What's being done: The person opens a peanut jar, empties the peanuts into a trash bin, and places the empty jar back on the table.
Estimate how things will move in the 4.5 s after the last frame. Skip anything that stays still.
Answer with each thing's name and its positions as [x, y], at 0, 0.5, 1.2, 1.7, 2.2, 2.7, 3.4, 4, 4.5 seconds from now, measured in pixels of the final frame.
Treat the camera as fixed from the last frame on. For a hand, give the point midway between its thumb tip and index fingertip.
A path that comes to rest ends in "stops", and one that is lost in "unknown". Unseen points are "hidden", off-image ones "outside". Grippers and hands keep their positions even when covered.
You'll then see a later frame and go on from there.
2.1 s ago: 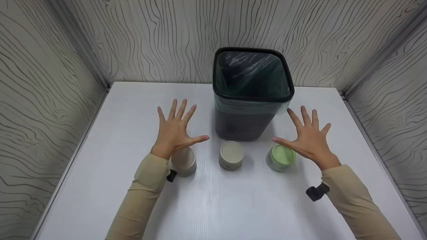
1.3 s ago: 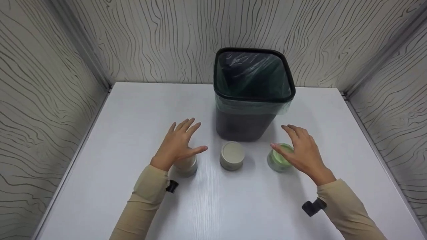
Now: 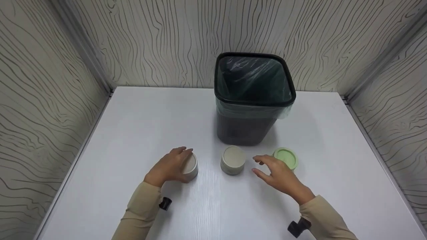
clear peanut jar: [189, 171] [189, 171] [189, 170] [190, 169] [195, 166] [199, 164] [207, 161] [212, 157] [219, 157]
beige jar lid: [187, 163] [187, 163] [187, 162] [188, 160] [192, 157] [196, 156] [205, 153] [211, 149] [218, 149]
left hand: [196, 171] [195, 170] [193, 169] [194, 166] [199, 163] [203, 161] [211, 160] [219, 155] [225, 155]
right hand: [258, 171] [252, 175] [247, 178] [244, 179] [239, 179] [238, 177] [236, 174] [233, 166] [231, 164]

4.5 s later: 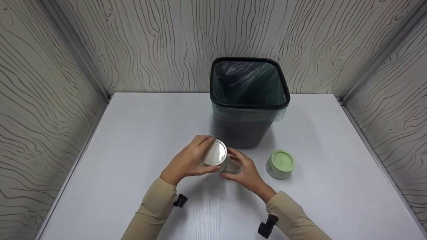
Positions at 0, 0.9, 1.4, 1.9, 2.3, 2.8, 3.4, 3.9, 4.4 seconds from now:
clear peanut jar: [216, 161] [226, 164] [226, 166] stops
beige jar lid: [214, 153] [222, 157] [223, 159] [224, 160] [224, 161] [224, 160] [224, 155] [224, 157] [226, 159]
left hand: [222, 159] [231, 163] [231, 165] [232, 166] [234, 167] [234, 167] [234, 160] [234, 163] [230, 165]

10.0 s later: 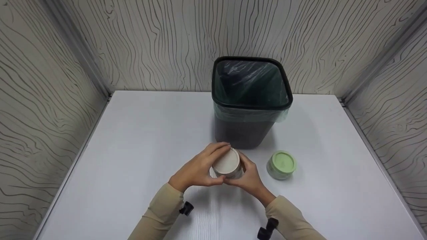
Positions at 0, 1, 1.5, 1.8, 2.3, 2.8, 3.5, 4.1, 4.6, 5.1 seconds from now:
beige jar lid: [225, 161] [223, 160] [220, 157] [218, 156] [212, 152] [204, 148] [195, 143] [188, 141] [184, 141] [174, 141]
left hand: [233, 167] [232, 165] [228, 161] [225, 160] [220, 157] [212, 152] [203, 147] [195, 145] [188, 145] [178, 146]

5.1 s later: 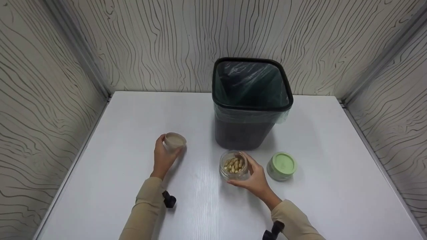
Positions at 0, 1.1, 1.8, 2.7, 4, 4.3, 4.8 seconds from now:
clear peanut jar: [234, 165] [235, 166] [235, 166] [239, 164] [244, 162] [244, 159] [246, 154]
beige jar lid: [174, 142] [169, 145] [168, 147] [159, 148] stops
left hand: [178, 147] [173, 152] [173, 155] [182, 148] [216, 126] [218, 119] [219, 105]
right hand: [240, 171] [241, 172] [241, 171] [245, 170] [249, 168] [249, 165] [253, 161]

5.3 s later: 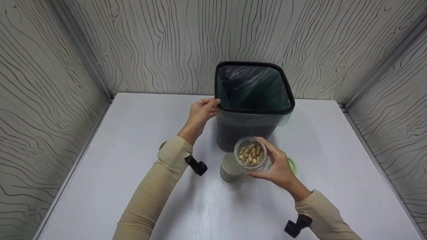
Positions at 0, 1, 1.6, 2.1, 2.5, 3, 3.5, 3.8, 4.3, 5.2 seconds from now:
clear peanut jar: [251, 153] [254, 145] [255, 135] [261, 117] [263, 106] [267, 96] [267, 91] stops
right hand: [256, 160] [257, 153] [258, 142] [263, 124] [266, 112] [270, 104] [271, 97] [273, 94] [275, 93] [276, 92]

